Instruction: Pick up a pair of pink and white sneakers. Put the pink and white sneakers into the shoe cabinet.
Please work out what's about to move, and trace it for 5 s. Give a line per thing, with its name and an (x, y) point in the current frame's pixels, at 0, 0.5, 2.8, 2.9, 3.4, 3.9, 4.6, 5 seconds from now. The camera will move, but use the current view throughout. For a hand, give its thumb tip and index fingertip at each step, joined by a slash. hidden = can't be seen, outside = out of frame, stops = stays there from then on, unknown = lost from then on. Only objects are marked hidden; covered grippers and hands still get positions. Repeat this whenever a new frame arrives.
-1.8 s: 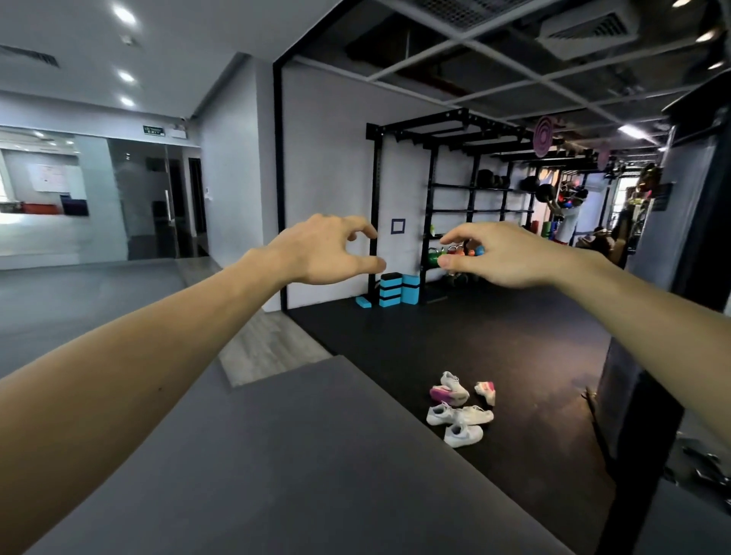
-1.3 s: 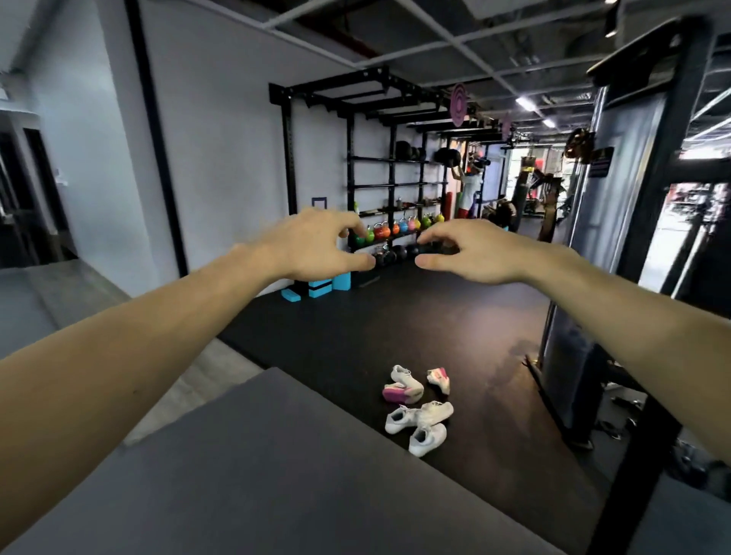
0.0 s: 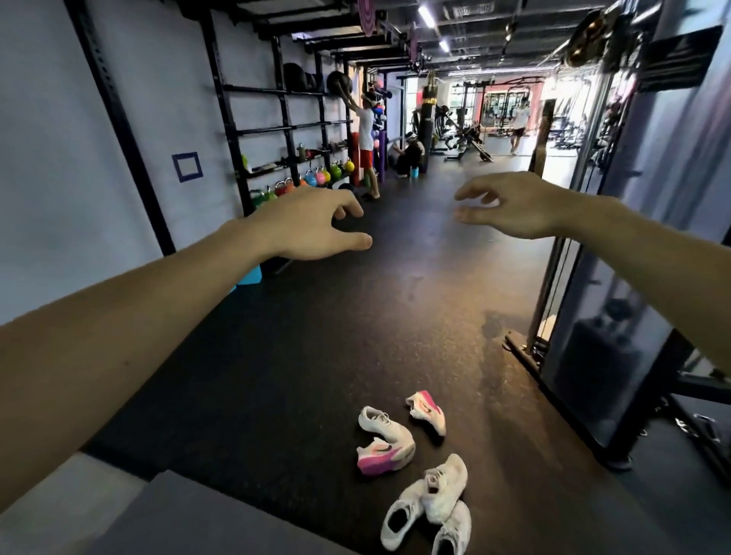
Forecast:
pink and white sneaker: (427, 412) (427, 412) hidden hidden hidden hidden (452, 259) (487, 231)
pink and white sneaker: (386, 455) (386, 455) (386, 455) (386, 455) hidden hidden (380, 221) (400, 168)
left hand: (373, 239)/(364, 213) (353, 195)/(351, 182) unknown
right hand: (455, 212)/(455, 196) (411, 183)/(417, 176) unknown

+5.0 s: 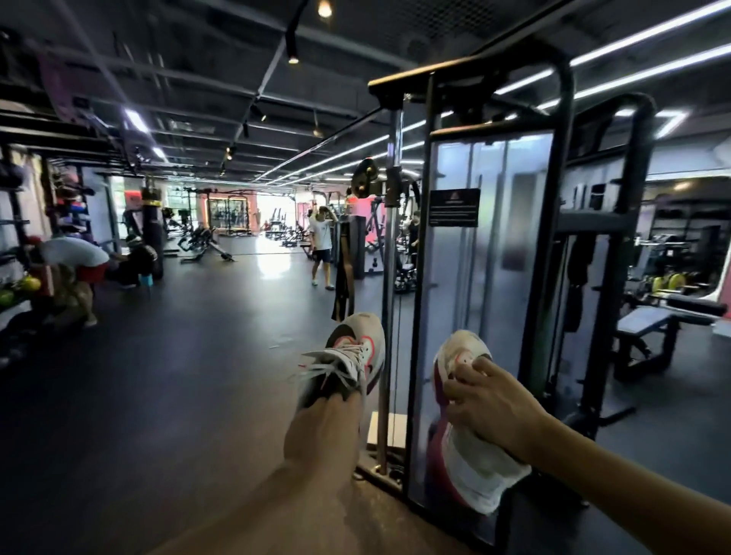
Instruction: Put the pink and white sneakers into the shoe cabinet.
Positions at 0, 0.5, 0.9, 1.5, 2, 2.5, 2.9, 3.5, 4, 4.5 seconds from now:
pink and white sneaker: (474, 421) outside hidden hidden hidden hidden hidden hidden hidden hidden
pink and white sneaker: (345, 368) outside hidden hidden hidden hidden hidden hidden hidden hidden
left hand: (354, 411)/(362, 386) outside unknown
right hand: (488, 442)/(476, 432) outside unknown

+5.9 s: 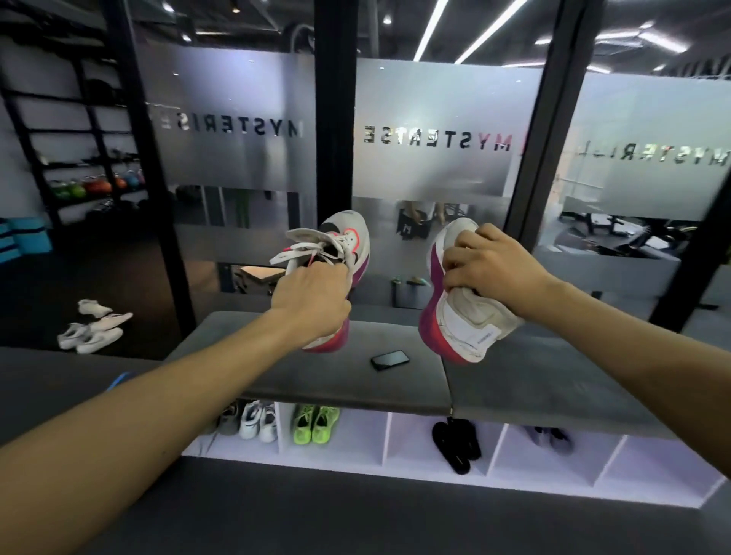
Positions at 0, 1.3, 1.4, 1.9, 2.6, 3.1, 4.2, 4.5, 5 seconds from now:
pink and white sneaker: (465, 292) (367, 422) (366, 433) (359, 466) (366, 458) (371, 440) (371, 428) stops
pink and white sneaker: (328, 270) (319, 412) (319, 424) (312, 459) (333, 443) (341, 431) (347, 419) stops
left hand: (339, 290)/(335, 283) (326, 430)/(325, 431) (324, 442)/(324, 443) (314, 476)/(317, 469) (333, 453)/(340, 448) (343, 436)/(348, 429) (356, 426)/(350, 421) (354, 429)/(348, 419) (351, 421)/(344, 409)
right hand: (463, 280)/(455, 286) (364, 428)/(360, 429) (363, 443)/(358, 443) (363, 484)/(353, 476) (366, 459)/(362, 460) (370, 439)/(366, 441) (361, 425)/(359, 423) (361, 423)/(357, 422) (354, 414)/(356, 404)

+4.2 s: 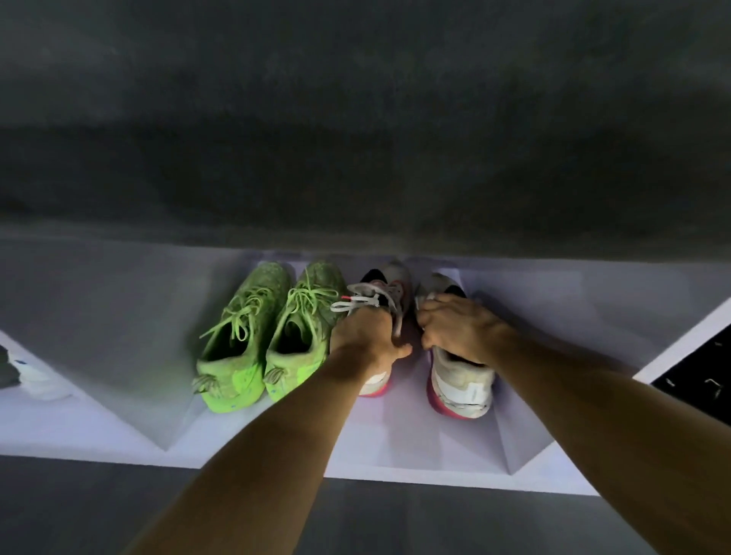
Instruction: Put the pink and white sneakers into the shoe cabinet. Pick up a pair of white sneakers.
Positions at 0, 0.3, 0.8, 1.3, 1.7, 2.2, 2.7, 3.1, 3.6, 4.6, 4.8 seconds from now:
left hand: (413, 347)/(388, 332) (410, 361)/(384, 327) (420, 347)/(373, 288) unknown
right hand: (427, 342)/(417, 336) (430, 337)/(413, 334) (433, 311)/(431, 261) unknown

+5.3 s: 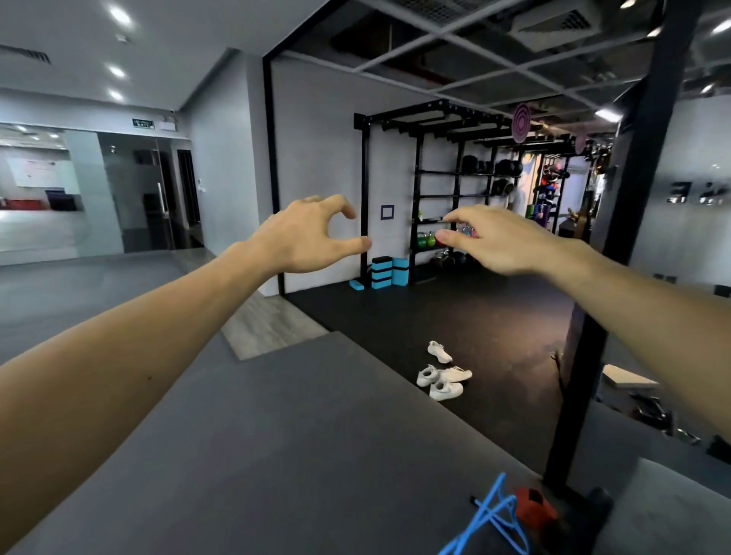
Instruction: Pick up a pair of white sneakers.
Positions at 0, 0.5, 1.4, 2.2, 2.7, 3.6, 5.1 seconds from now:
left hand: (371, 238)/(354, 214) (352, 216)/(349, 204) (399, 202)/(398, 196) (437, 202)/(439, 196) (454, 209)/(456, 205) (462, 298)/(465, 297) (421, 376)/(423, 376)
right hand: (439, 229)/(445, 215) (387, 211)/(398, 206) (415, 202)/(424, 199) (458, 200)/(469, 199) (473, 211)/(481, 210) (470, 301)/(476, 302) (431, 387)/(433, 389)

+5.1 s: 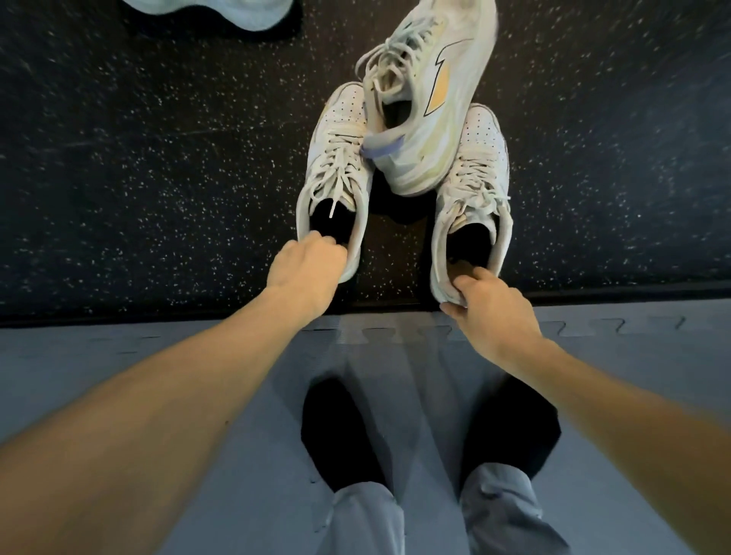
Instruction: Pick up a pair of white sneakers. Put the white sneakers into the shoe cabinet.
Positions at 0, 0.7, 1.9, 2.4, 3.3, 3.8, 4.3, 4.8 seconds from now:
white low-top sneaker: (337, 183) (300, 17) hidden hidden hidden hidden hidden hidden
white low-top sneaker: (472, 206) (642, 17) hidden hidden hidden hidden hidden hidden
left hand: (334, 273)/(338, 259) (305, 144)/(302, 134) unknown
right hand: (443, 299)/(458, 296) (641, 183)/(675, 187) unknown

